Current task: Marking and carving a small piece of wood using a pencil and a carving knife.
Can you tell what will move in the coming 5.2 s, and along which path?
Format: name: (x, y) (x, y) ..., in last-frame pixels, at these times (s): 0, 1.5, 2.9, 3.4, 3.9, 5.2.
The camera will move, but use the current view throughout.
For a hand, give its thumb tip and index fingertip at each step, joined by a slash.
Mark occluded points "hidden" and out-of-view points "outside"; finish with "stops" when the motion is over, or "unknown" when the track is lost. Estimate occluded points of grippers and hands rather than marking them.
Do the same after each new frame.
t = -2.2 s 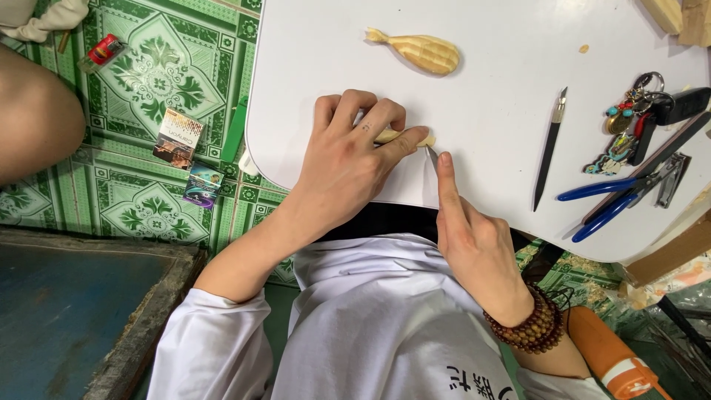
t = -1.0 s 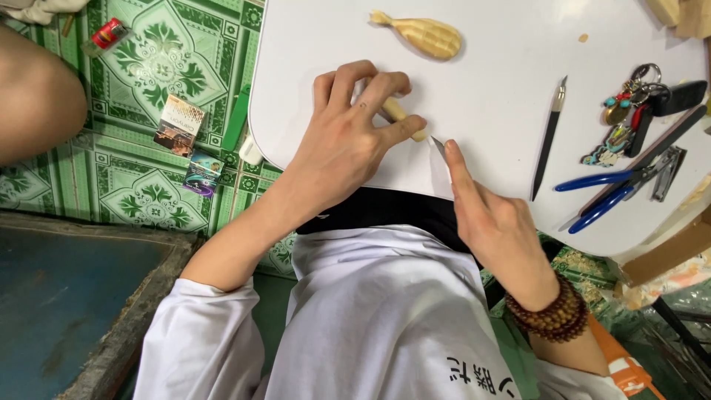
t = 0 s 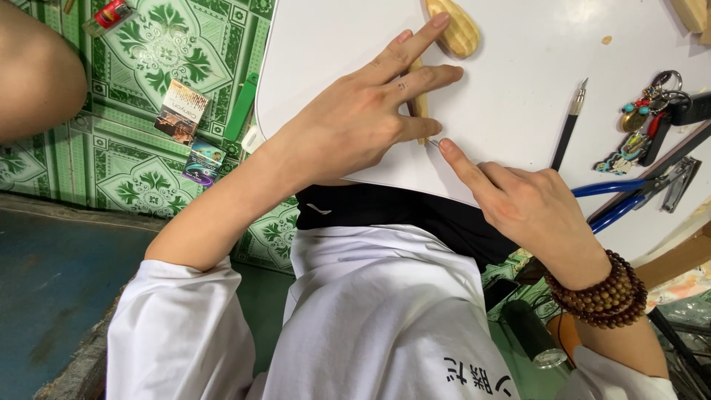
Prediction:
small pale wood piece: (419, 102) (423, 110) (478, 141) (504, 167) hidden hidden
green-handled knife: (437, 144) (515, 116) (518, 165) stops
slim black craft knife: (568, 133) (568, 133) (597, 144) (570, 191) outside outside
left hand: (404, 109)/(441, 127) (433, 137)/(439, 129) (501, 148)/(497, 132) (533, 190)/(510, 171) (506, 159)/(487, 163) (498, 105)/(464, 127)
right hand: (495, 174)/(448, 143) (508, 152)/(536, 104) (603, 158)/(609, 136) (560, 185)/(559, 177) outside outside

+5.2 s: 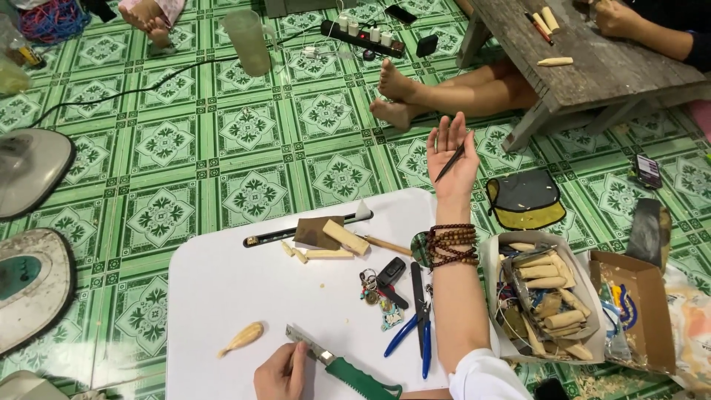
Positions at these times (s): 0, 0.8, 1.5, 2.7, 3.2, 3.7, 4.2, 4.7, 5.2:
small pale wood piece: hidden hidden hidden (292, 357) (289, 358) (285, 360) (281, 362) (266, 382) (270, 379)
green-handled knife: (339, 366) (339, 366) (339, 366) (339, 366) (339, 366) (339, 366) (339, 366) (343, 343) (345, 324)
slim black craft knife: (451, 161) (443, 164) (445, 162) (438, 165) (450, 151) (354, 303) (322, 345) (321, 369) (299, 379)
left hand: (302, 346)/(303, 366) (305, 344)/(309, 355) (306, 344)/(309, 352) (302, 346)/(306, 347) (304, 345)/(310, 347) (288, 347)/(302, 350) (288, 365)/(292, 361) (271, 383)/(273, 373) (273, 378)/(271, 376)
right hand: (471, 132)/(461, 116) (464, 135)/(452, 119) (466, 136)/(451, 118) (460, 137)/(449, 121) (477, 123)/(450, 111) (342, 308)/(337, 311) (325, 351)/(322, 341) (326, 375)/(322, 365) (300, 387)/(297, 368)

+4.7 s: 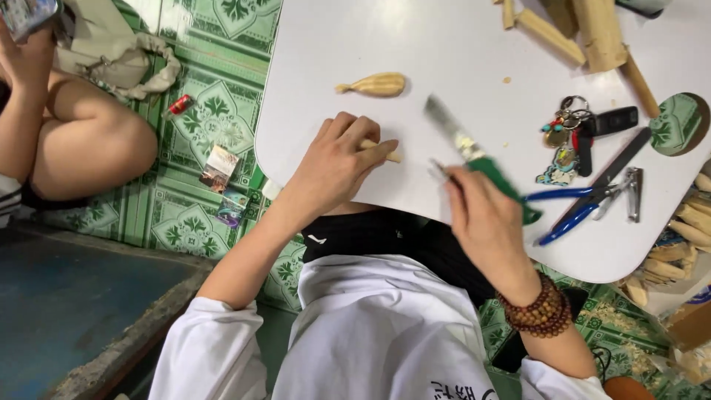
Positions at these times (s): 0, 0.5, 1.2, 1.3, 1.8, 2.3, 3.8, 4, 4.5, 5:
green-handled knife: (480, 163) (497, 145) stops
slim black craft knife: (450, 178) (424, 175) (410, 161) (410, 161) (412, 162) (424, 174) (425, 173) (427, 171) (421, 160) (412, 161)
right hand: (447, 186)/(446, 172) (416, 180)/(418, 159) (413, 167)/(412, 161) (414, 167)/(412, 161) (423, 167)/(414, 162) (433, 171)/(415, 159) (439, 172)/(418, 157) (440, 169)/(419, 157) (434, 161)/(428, 176) (407, 163)/(417, 166)

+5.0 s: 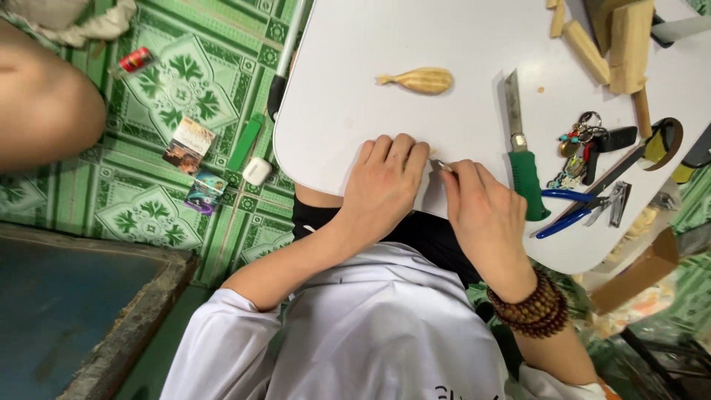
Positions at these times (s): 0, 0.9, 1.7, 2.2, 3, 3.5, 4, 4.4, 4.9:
small pale wood piece: (414, 153) (418, 146) (425, 167) (422, 165) (426, 178) (444, 184) (441, 188) (442, 187) (446, 199)
slim black craft knife: (448, 169) (445, 149) (463, 171) (456, 170) (464, 179) (489, 188) (484, 184) (474, 195) (468, 202)
left hand: (416, 157)/(419, 154) (438, 153)/(415, 151) (451, 173)/(436, 176) (441, 171)/(424, 176) (452, 184)/(422, 195) (473, 210)/(439, 201) (467, 215)/(435, 205) (466, 206)/(438, 202) (471, 211)/(436, 217)
right hand: (443, 171)/(451, 174) (453, 158)/(444, 166) (470, 173)/(462, 182) (465, 174)/(459, 180) (474, 181)/(462, 187) (462, 189)/(459, 185) (458, 185)/(455, 182) (471, 193)/(460, 198) (471, 198)/(464, 209)

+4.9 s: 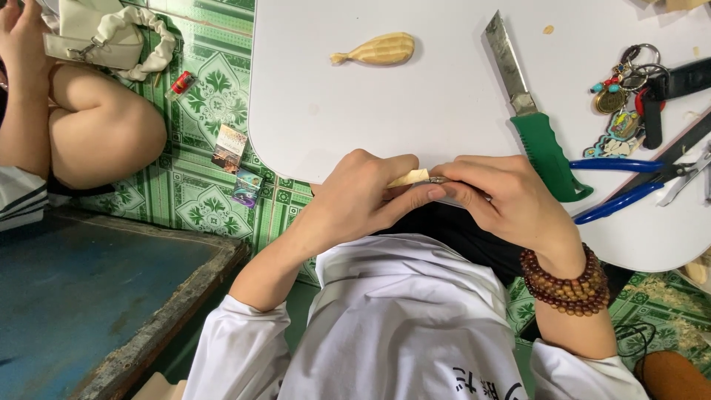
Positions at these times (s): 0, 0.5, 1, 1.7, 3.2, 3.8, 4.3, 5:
small pale wood piece: (407, 179) (416, 165) (416, 162) (420, 162) (417, 158) (418, 156) (404, 158) (427, 178)
slim black craft knife: (441, 180) (459, 171) (472, 186) (474, 188) (464, 181) (465, 179) (538, 172) (504, 180)
left hand: (436, 191)/(397, 199) (452, 176)/(400, 189) (452, 175)/(399, 180) (453, 173)/(402, 180) (450, 170)/(399, 178) (453, 169)/(402, 177) (442, 172)/(389, 184) (445, 202)/(421, 200)
right hand: (442, 175)/(438, 188) (449, 179)/(438, 172) (456, 192)/(446, 192) (459, 194)/(451, 198) (460, 190)/(443, 189) (465, 188)/(449, 185) (515, 160)/(501, 142) (458, 188)/(459, 170)

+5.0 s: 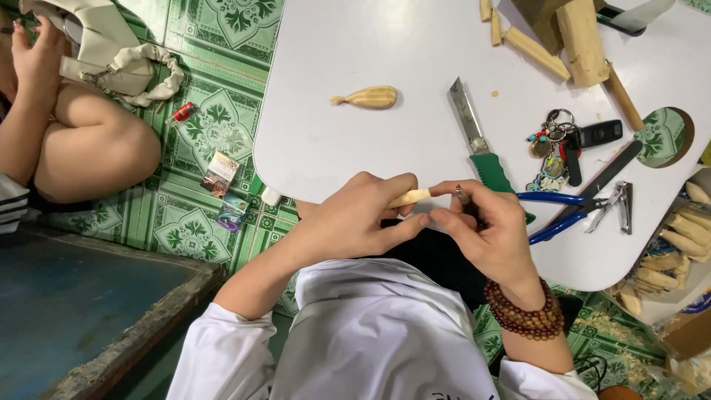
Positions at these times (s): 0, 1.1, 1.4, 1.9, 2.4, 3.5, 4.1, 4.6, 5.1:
small pale wood piece: (409, 198) (401, 185) (418, 184) (422, 188) (419, 180) (413, 188) (417, 191) (422, 197) (421, 205)
slim black craft knife: (468, 204) (451, 201) (456, 188) (461, 190) (457, 185) (453, 186) (458, 189) (463, 193) (465, 200)
left hand: (423, 217)/(403, 216) (420, 189)/(398, 204) (415, 184)/(401, 207) (423, 185)/(407, 207) (420, 184)/(412, 198) (415, 187)/(398, 205) (418, 191)/(398, 212) (420, 194)/(411, 216) (420, 202)/(411, 225)
right hand: (432, 210)/(433, 196) (438, 203)/(430, 194) (424, 187)/(426, 188) (427, 180)/(431, 186) (426, 177)/(424, 182) (419, 184)/(423, 191) (424, 188)/(426, 193) (427, 194)/(431, 200) (427, 203)/(432, 208)

